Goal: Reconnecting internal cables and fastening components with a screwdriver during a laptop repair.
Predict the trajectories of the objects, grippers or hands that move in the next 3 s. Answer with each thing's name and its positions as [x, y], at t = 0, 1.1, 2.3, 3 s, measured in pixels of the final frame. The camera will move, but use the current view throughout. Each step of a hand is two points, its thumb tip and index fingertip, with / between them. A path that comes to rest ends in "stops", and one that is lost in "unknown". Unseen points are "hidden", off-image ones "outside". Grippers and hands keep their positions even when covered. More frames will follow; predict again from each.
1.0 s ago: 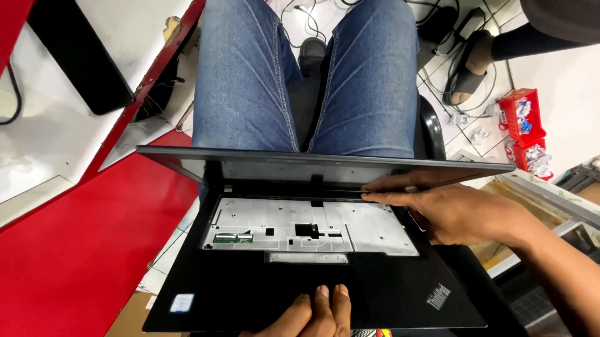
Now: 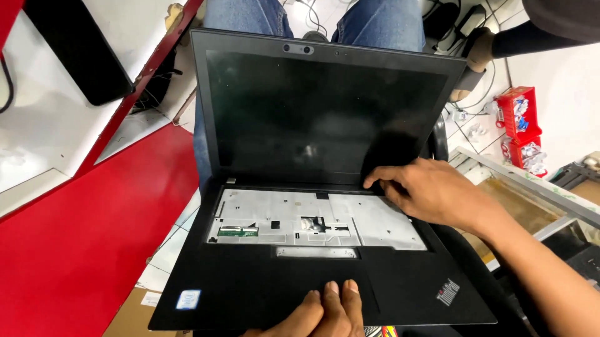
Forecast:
black ThinkPad laptop: [321, 206] [323, 199] [314, 123] [305, 131]
small lime-green screwdriver: hidden hidden [316, 38] [158, 130]
left hand: [349, 304]/[352, 290] [366, 314]/[352, 279] [316, 80]/[302, 53] [208, 157]/[178, 152]
right hand: [388, 185]/[368, 185] [396, 187]/[365, 187] [413, 111]/[422, 87] [299, 186]/[302, 139]

